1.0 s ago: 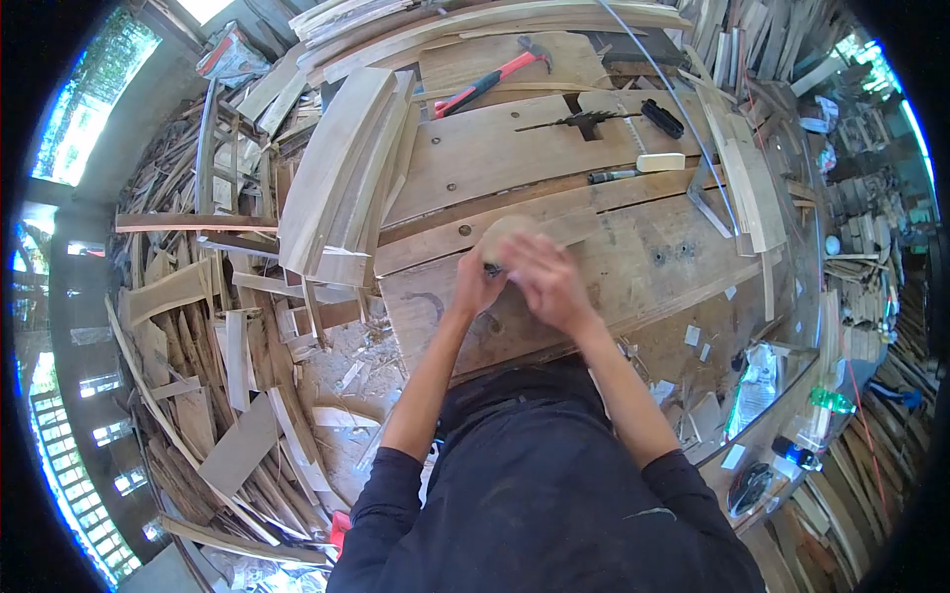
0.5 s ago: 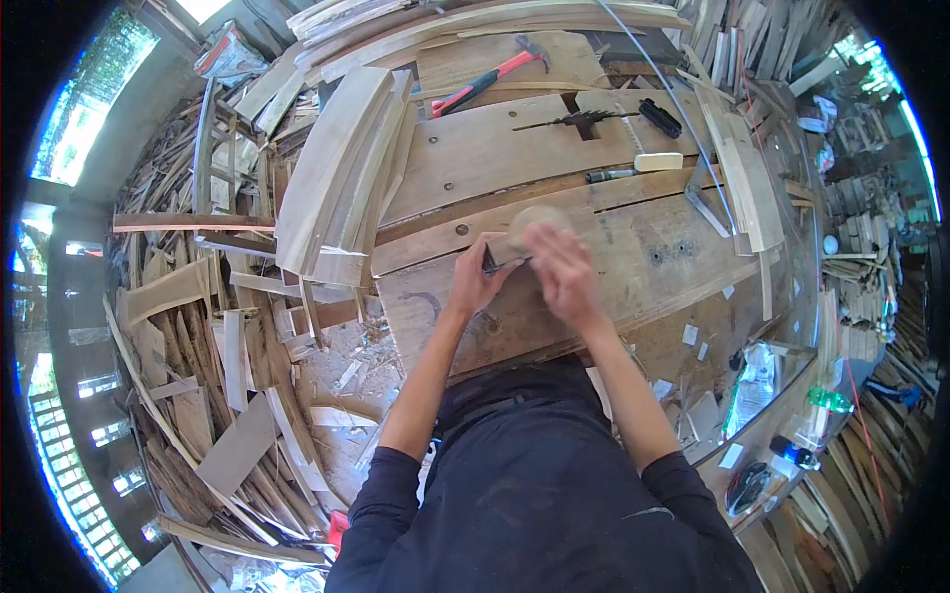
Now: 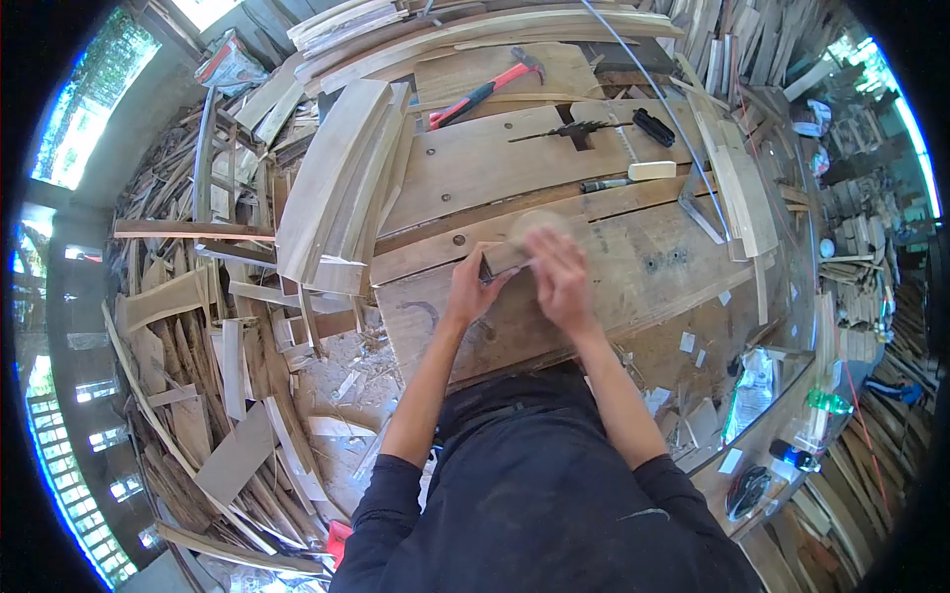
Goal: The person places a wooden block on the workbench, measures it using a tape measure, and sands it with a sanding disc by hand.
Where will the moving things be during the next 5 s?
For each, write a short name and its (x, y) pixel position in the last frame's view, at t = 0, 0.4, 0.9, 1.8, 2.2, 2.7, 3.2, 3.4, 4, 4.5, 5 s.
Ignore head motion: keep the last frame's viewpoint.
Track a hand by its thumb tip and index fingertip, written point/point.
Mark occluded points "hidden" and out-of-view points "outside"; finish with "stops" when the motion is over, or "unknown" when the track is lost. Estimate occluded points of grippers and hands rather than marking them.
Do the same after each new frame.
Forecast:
round sanding disc: (539, 236) (508, 256) (517, 241) (503, 258) (497, 260) (548, 235) (580, 247) (530, 254) (506, 264) (436, 255) (491, 262)
rectangular wooden block: (536, 245) (537, 245) (537, 242) (537, 242) (539, 245) (530, 248) (518, 256) (499, 266) (485, 267) stops
left hand: (510, 270)/(499, 245) (505, 274)/(495, 247) (509, 275)/(501, 243) (511, 272)/(496, 246) (512, 275)/(502, 249) (504, 276)/(497, 244) (473, 299)/(501, 267) (459, 295)/(486, 265) (461, 299)/(488, 257) (480, 276)/(464, 238) (510, 284)/(499, 245)
right hand: (527, 272)/(515, 248) (514, 283)/(504, 254) (521, 270)/(511, 245) (513, 283)/(503, 255) (502, 289)/(493, 260) (543, 266)/(536, 242) (589, 274)/(588, 250) (522, 286)/(525, 256) (505, 297)/(524, 229) (502, 294)/(529, 233) (504, 294)/(532, 235)

